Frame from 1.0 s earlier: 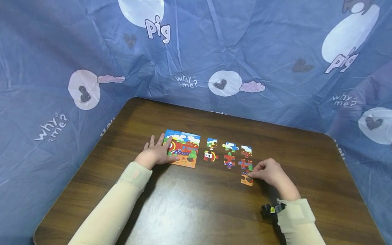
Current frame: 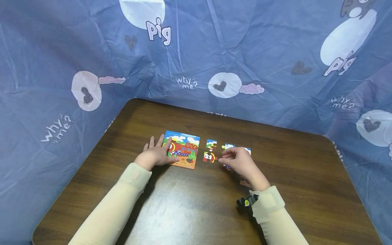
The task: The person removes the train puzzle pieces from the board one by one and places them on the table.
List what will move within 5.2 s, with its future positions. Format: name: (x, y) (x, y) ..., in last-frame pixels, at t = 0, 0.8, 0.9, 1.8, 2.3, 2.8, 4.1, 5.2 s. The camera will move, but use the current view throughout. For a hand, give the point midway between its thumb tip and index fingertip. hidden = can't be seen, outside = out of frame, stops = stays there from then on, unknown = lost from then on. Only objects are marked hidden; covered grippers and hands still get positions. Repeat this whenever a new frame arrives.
edge puzzle piece with cactus and train wheels: (180, 161) (180, 161) (180, 161) (178, 160) (177, 159) (177, 159) (183, 159) (214, 170)
left hand: (174, 147) (174, 146) (174, 146) (169, 144) stops
right hand: (217, 156) (191, 153) (188, 153) (179, 158) (178, 159) (178, 159) (186, 154) (215, 166)

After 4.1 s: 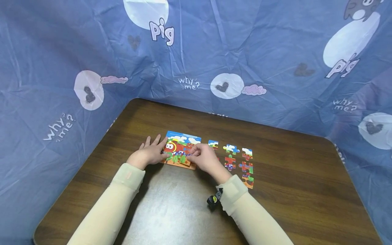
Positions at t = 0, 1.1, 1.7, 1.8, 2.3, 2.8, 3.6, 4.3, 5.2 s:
edge puzzle piece with cactus and train wheels: (184, 159) (215, 171) (228, 175) (228, 175) (229, 177) stops
right hand: (187, 155) (217, 166) (228, 171) (228, 171) (229, 173) (228, 172) (215, 161) (192, 153) (175, 152)

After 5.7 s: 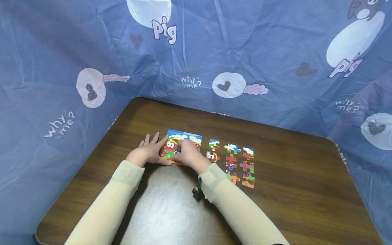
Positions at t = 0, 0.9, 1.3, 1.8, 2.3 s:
corner puzzle piece with green cactus: (170, 156) (170, 155) (175, 155) (192, 155) (209, 170)
right hand: (173, 155) (173, 151) (178, 148) (193, 149) (210, 163)

